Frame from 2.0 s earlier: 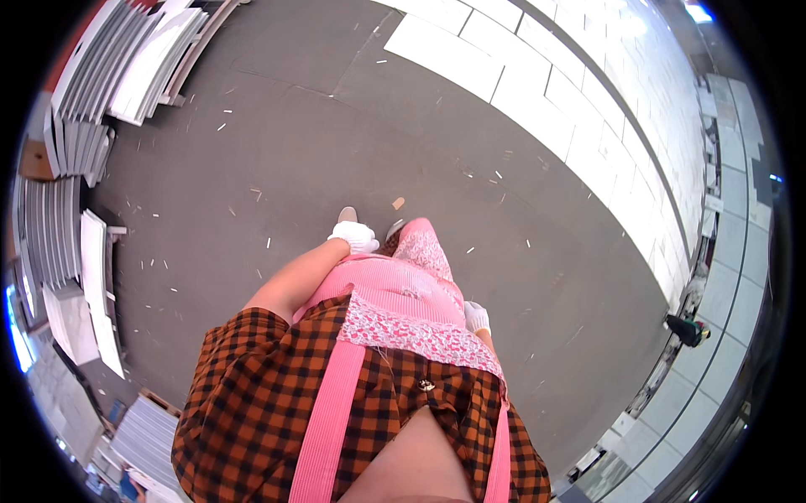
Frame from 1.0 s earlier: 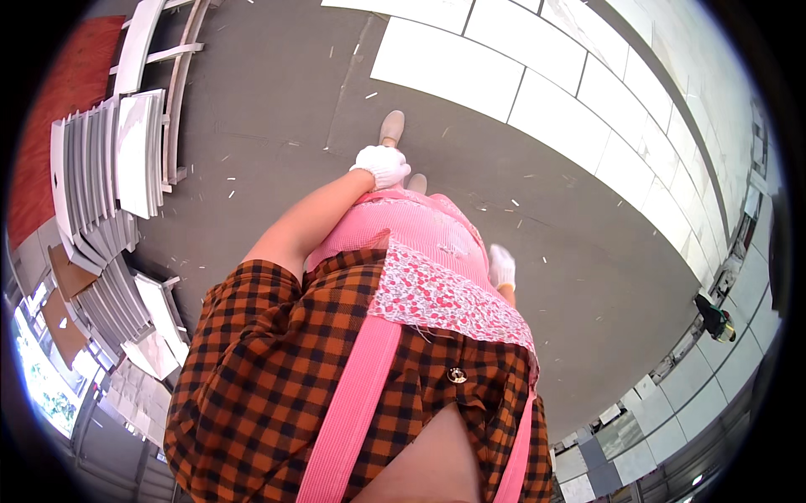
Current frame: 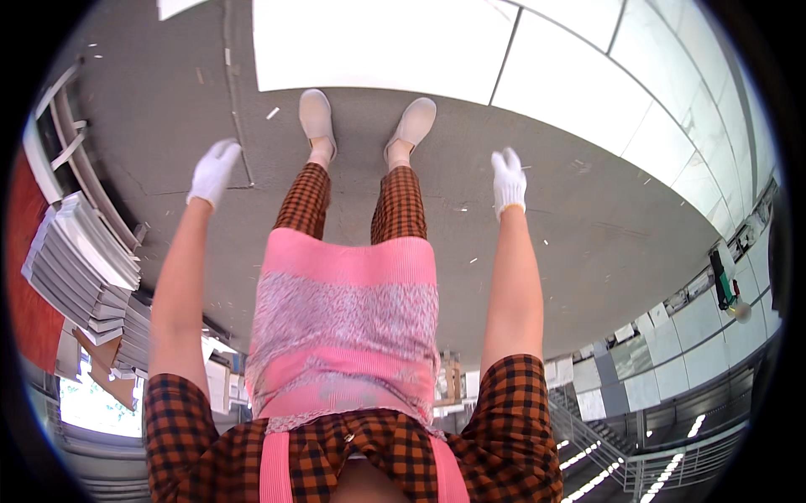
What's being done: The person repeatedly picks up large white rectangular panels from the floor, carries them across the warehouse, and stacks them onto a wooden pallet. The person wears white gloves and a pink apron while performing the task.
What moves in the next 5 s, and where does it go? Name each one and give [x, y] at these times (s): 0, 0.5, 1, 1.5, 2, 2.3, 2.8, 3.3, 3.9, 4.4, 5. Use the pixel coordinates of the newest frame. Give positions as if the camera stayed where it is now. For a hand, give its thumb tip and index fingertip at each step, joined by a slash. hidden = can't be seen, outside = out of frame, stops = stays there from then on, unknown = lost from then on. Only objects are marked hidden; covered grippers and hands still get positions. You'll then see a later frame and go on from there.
white marble panel: [382, 40] [384, 57] [374, 48] [375, 61] [384, 138] [411, 306] [510, 384] [495, 420] [489, 402] [461, 410] [429, 406]
left hand: [235, 148]/[232, 142] [256, 61]/[242, 70] [259, 69]/[248, 76] [235, 67]/[231, 82] [173, 165]/[192, 173] [139, 260]/[163, 246] [85, 130]/[145, 107] unknown
right hand: [497, 155]/[508, 151] [502, 79]/[507, 82] [503, 72]/[506, 81] [528, 71]/[524, 78] [568, 171]/[546, 179] [574, 296]/[554, 283] [579, 381]/[576, 356] [515, 394]/[516, 371] [436, 379]/[438, 364] [354, 385]/[354, 370] [287, 401]/[284, 381]

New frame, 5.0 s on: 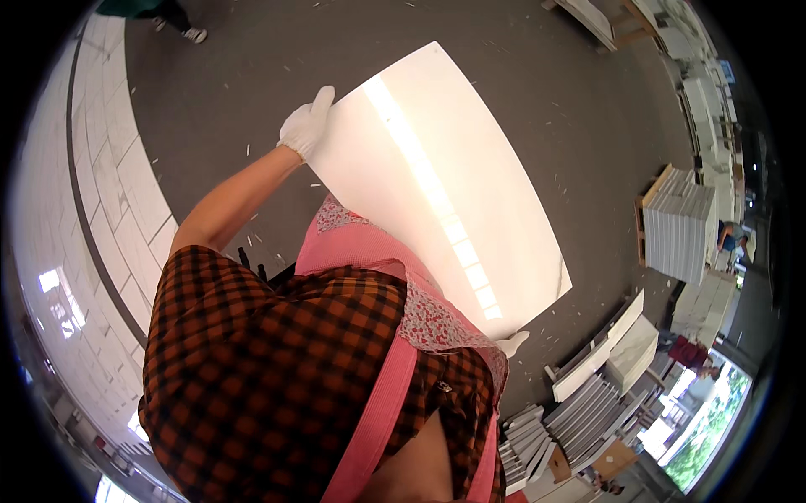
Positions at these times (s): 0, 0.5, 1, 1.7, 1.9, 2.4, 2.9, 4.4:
white marble panel: [438, 195] [521, 124] [579, 66] [630, 73] [631, 67] [617, 44] [620, 38] outside
left hand: [327, 91]/[322, 116] [395, 38]/[390, 59] outside/[484, 0] unknown
right hand: [527, 331]/[518, 322] [596, 244]/[583, 235] [637, 153]/[624, 152] [651, 129]/[652, 130] [653, 123]/[653, 124] [654, 91]/[648, 94] [648, 82]/[647, 85] [632, 33]/[625, 31]

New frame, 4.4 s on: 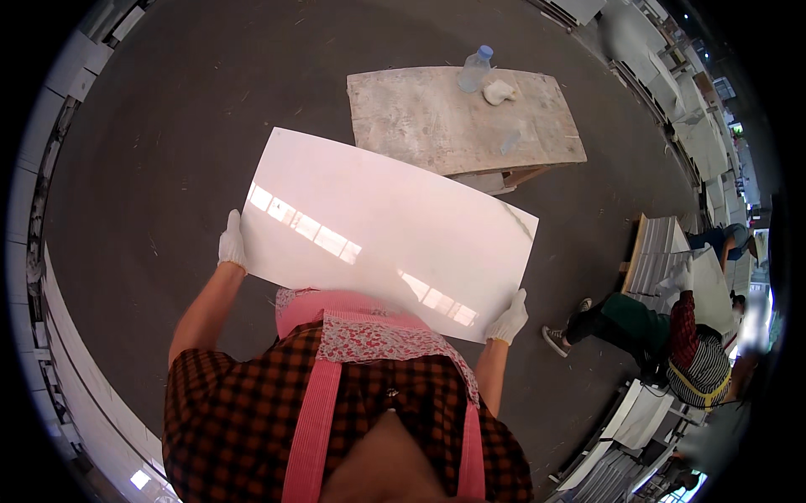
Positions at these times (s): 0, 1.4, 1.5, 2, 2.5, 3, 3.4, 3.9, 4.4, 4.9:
white marble panel: [384, 235] [438, 180] [431, 177] [408, 187] [415, 182] [429, 179] [433, 171] [419, 170] [426, 177] [428, 176]
thin metal scraper blade: [510, 142] [510, 142] [510, 142] [562, 179] [586, 200] [510, 257] [527, 237] [508, 208] [512, 213] [492, 207]
left hand: [233, 212]/[245, 222] [351, 71]/[349, 85] [352, 72]/[347, 85] [360, 74]/[348, 84] [366, 71]/[352, 80] [374, 74]/[359, 84] [374, 74]/[361, 85] [364, 73]/[350, 85] [370, 75]/[356, 85] [371, 76]/[357, 86]
right hand: [521, 290]/[506, 289] [472, 305]/[462, 315] [478, 312]/[468, 321] [556, 188]/[566, 221] [573, 217]/[572, 224] [493, 279]/[506, 285] [508, 271]/[518, 275] [496, 244]/[511, 245] [495, 237]/[509, 235] [487, 236]/[501, 226]

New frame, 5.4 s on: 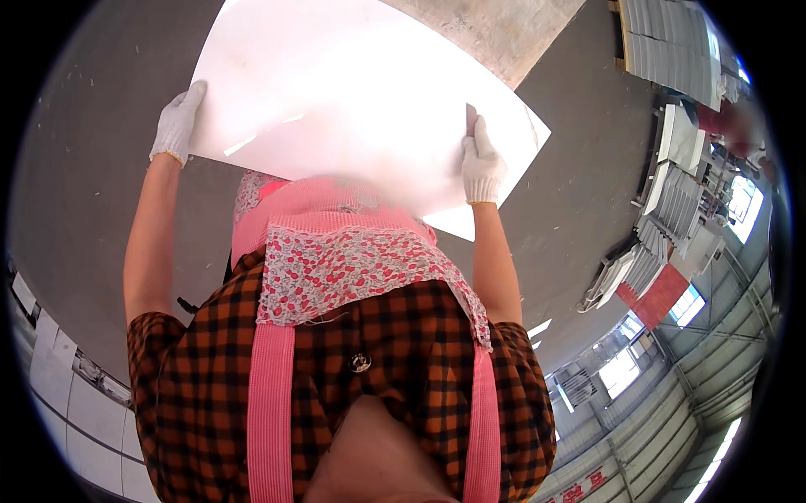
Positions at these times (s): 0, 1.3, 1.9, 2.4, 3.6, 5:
white marble panel: [359, 94] [354, 104] [367, 95] [371, 89] [358, 108] [339, 86]
thin metal scraper blade: [471, 119] [471, 101] [398, 194] [414, 217] [277, 32] [259, 27]
left hand: [204, 82]/[201, 95] [206, 82]/[207, 94] [201, 70]/[200, 80] [217, 62]/[218, 71] [226, 75]/[230, 78] [168, 59]/[210, 69]
right hand: [476, 139]/[485, 119] [478, 119]/[488, 100] [394, 212]/[406, 192] [408, 222]/[423, 210] [291, 44]/[290, 29] [271, 40]/[266, 21]

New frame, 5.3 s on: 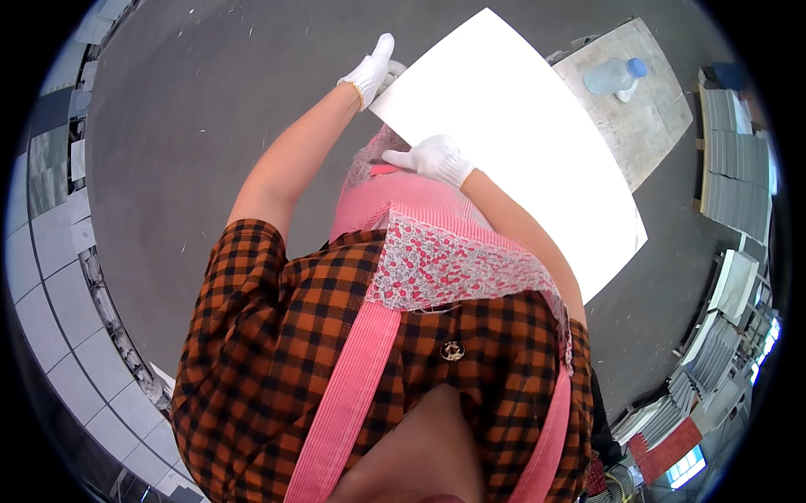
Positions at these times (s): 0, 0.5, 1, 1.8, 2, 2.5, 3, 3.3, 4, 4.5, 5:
white marble panel: [516, 148] [508, 147] [474, 148] [474, 154] [473, 156] [474, 159] [472, 162] [470, 163] [468, 162] [480, 150] [528, 147]
thin metal scraper blade: [380, 162] [627, 173] [602, 135] [541, 90] [523, 93] [519, 91] [516, 91] [527, 87] [507, 94] [552, 141] [616, 237]
left hand: [387, 41]/[406, 76] [402, 63]/[392, 72] [354, 58]/[340, 67] [358, 67]/[342, 73] [361, 65]/[345, 73] [362, 66]/[345, 72] [360, 66]/[343, 72] [361, 66]/[344, 71] [355, 67]/[340, 76] [371, 67]/[360, 73] [417, 49]/[412, 54]
right hand: [417, 143]/[405, 127] [613, 174]/[618, 164] [586, 144]/[589, 134] [529, 104]/[527, 93] [525, 108]/[522, 94] [530, 102]/[520, 88] [533, 101]/[536, 105] [534, 93]/[535, 97] [527, 84]/[530, 89] [542, 156]/[547, 137] [600, 230]/[609, 221]

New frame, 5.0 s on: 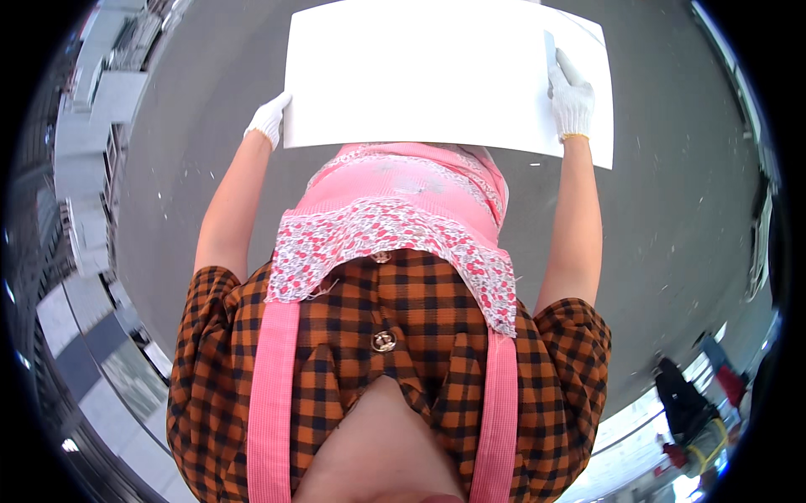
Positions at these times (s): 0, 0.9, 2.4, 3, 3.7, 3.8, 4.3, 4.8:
white marble panel: [443, 73] [447, 74] [427, 115] [463, 126] [596, 4] outside hidden hidden
thin metal scraper blade: [550, 53] [387, 64] outside outside hidden hidden hidden hidden
left hand: [290, 93]/[296, 98] [301, 107]/[301, 113] [262, 126]/[274, 132] [306, 137]/[310, 140] outside outside unknown
right hand: [551, 69]/[553, 56] [413, 80]/[388, 69] [590, 109]/[576, 123] [604, 141]/[592, 146] [694, 103]/[682, 95] [700, 79]/[690, 73] unknown

